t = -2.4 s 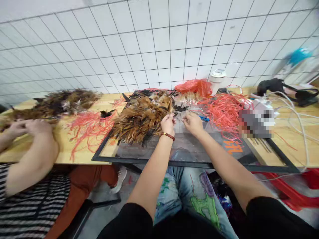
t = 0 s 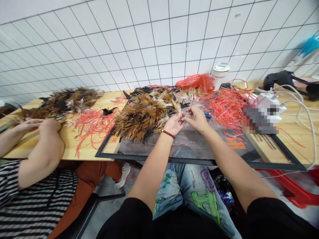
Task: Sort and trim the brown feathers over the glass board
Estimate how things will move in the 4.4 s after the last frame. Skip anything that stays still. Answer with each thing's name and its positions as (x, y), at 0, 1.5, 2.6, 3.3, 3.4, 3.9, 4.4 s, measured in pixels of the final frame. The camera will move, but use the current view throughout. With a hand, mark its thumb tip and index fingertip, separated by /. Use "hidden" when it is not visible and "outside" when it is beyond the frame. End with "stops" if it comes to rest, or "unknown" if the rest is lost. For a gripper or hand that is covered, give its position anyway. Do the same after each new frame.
small bunch of brown feathers: (177, 108) (187, 110) (176, 105) (177, 106) (179, 105) (183, 105) (184, 107)
left hand: (182, 113)/(182, 113) (193, 119)/(188, 122) (180, 110)/(180, 111) (180, 111)/(181, 111) (182, 111)/(183, 112) (187, 113)/(186, 115) (188, 115)/(187, 117)
right hand: (183, 118)/(185, 112) (186, 121)/(188, 120) (198, 114)/(198, 115) (191, 109)/(196, 111) (189, 110)/(193, 112) (187, 108)/(190, 110) (184, 109)/(188, 112)

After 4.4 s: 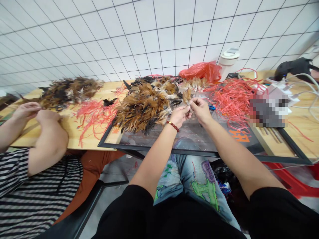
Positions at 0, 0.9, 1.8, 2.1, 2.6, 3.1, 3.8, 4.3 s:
small bunch of brown feathers: (187, 98) (190, 97) (193, 99) (176, 96) (178, 96) (176, 95) (182, 97) (177, 96)
left hand: (191, 106)/(190, 109) (194, 108)/(192, 109) (194, 108)/(194, 110) (179, 101)/(180, 101) (181, 102)/(182, 103) (180, 102)/(181, 102) (186, 104)/(186, 105) (182, 103)/(182, 103)
right hand: (188, 100)/(191, 103) (189, 104)/(189, 107) (188, 106)/(192, 106) (197, 99)/(199, 98) (193, 107)/(191, 107) (193, 102)/(196, 96) (187, 104)/(188, 105) (188, 103)/(191, 106)

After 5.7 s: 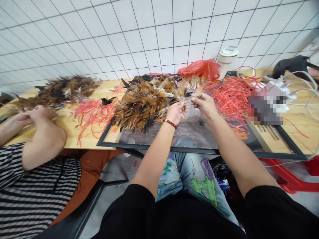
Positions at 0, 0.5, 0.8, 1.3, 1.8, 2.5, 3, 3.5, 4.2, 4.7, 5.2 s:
small bunch of brown feathers: (179, 94) (185, 96) (187, 97) (178, 99) (179, 97) (191, 96) (199, 92) (184, 92) (197, 97) (192, 100) (186, 114)
left hand: (185, 102)/(186, 102) (188, 105)/(187, 106) (190, 106)/(191, 108) (183, 102)/(183, 102) (184, 102)/(184, 103) (184, 106)/(188, 106) (192, 103)/(188, 100) (181, 102)/(180, 100) (189, 101)/(186, 99) (185, 97)/(187, 97) (190, 100)/(189, 105)
right hand: (191, 99)/(194, 97) (188, 102)/(191, 102) (188, 103)/(191, 102) (180, 108)/(185, 94) (183, 105)/(188, 91) (182, 107)/(186, 102) (190, 96)/(195, 100) (183, 105)/(186, 102) (188, 96)/(193, 100) (182, 102)/(186, 104) (189, 101)/(186, 101)

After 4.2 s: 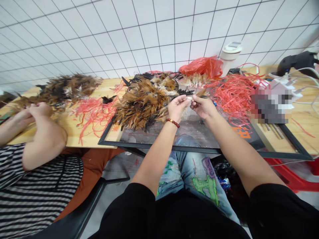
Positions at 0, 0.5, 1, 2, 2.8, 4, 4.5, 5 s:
small bunch of brown feathers: (198, 95) (193, 99) (187, 112) (185, 114) (184, 117) stops
left hand: (190, 100)/(187, 97) (186, 95)/(188, 95) (191, 99)/(191, 103) (192, 103)/(190, 107) (186, 101)/(188, 104) stops
right hand: (190, 94)/(194, 98) (184, 101)/(187, 102) (190, 99)/(187, 99) (186, 98)/(191, 103) (221, 101)/(219, 100) (222, 86)/(222, 90) (225, 111)/(229, 115) unknown

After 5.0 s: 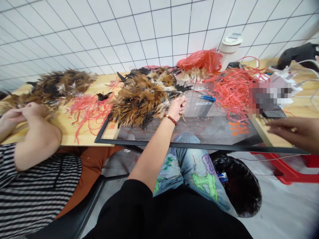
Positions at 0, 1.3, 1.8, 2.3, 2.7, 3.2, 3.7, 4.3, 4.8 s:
small bunch of brown feathers: (182, 114) (183, 114) (184, 117) (181, 112) (183, 114) (186, 117) (199, 106) (188, 118) (185, 116)
left hand: (184, 98)/(185, 101) (186, 97)/(186, 100) (197, 103)/(194, 107) (182, 94)/(182, 98) (190, 98)/(190, 102) (196, 101)/(196, 107) (193, 97)/(194, 100) (200, 103)/(197, 108) (197, 103)/(197, 107)

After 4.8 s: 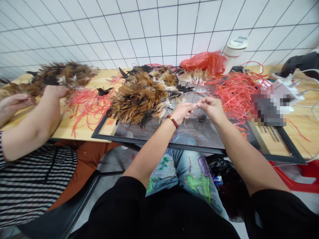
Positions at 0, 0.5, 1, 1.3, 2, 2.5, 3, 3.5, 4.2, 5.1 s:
left hand: (197, 104)/(197, 109) (195, 103)/(195, 104) (191, 101)/(193, 103) (193, 103)/(194, 107) (195, 101)/(195, 104) (194, 101)/(194, 105) (193, 101)/(193, 105) (193, 103)/(193, 107) (194, 102)/(195, 105) (198, 103)/(197, 108)
right hand: (196, 104)/(198, 105) (197, 101)/(199, 101) (202, 100)/(201, 97) (193, 105)/(189, 100) (196, 104)/(192, 100) (196, 105)/(192, 100) (194, 107)/(190, 100) (194, 108)/(190, 100) (201, 99)/(201, 90) (197, 103)/(197, 106)

